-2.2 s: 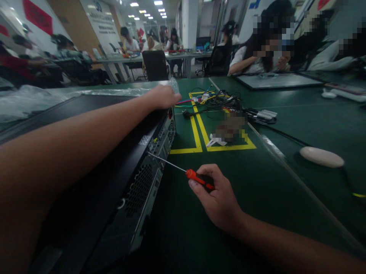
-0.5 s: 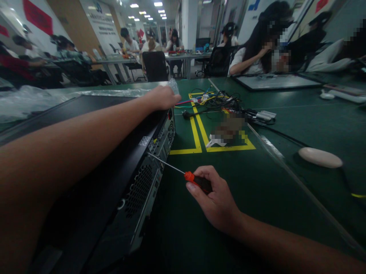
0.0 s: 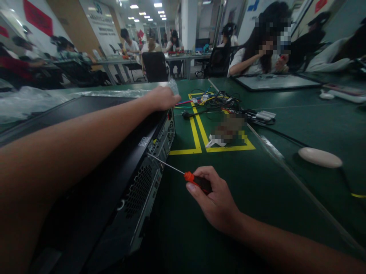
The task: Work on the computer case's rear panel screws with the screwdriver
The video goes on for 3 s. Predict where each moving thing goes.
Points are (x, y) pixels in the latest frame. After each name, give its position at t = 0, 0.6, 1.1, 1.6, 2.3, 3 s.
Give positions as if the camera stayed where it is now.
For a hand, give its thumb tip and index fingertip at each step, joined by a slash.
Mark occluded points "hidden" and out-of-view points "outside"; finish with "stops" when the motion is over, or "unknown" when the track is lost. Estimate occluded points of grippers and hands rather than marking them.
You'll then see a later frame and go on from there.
orange and black screwdriver: (188, 177) (189, 176) (188, 177) (189, 174) (190, 178) (191, 185)
left hand: (178, 97)/(170, 102) (178, 98)/(171, 102) (178, 98)/(171, 102) (178, 98)/(171, 108) (179, 102)/(171, 109) (178, 124)/(178, 104)
right hand: (190, 184)/(192, 181) (191, 182)/(192, 180) (187, 186)/(192, 179) (193, 180)/(189, 176) (192, 185)/(196, 184) (193, 187)/(193, 192)

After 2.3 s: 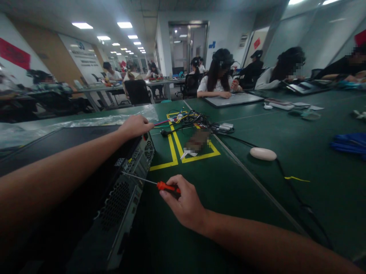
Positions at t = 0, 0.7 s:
left hand: (152, 124)/(147, 130) (151, 142)/(151, 126)
right hand: (162, 191)/(166, 190) (160, 191)/(163, 196)

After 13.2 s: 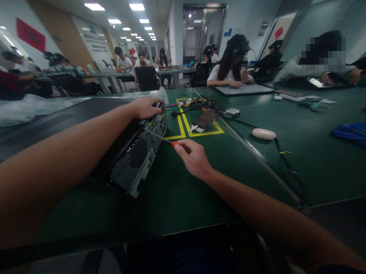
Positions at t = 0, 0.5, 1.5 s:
left hand: (163, 111)/(163, 102) (167, 104)/(161, 99) (172, 104)/(163, 107)

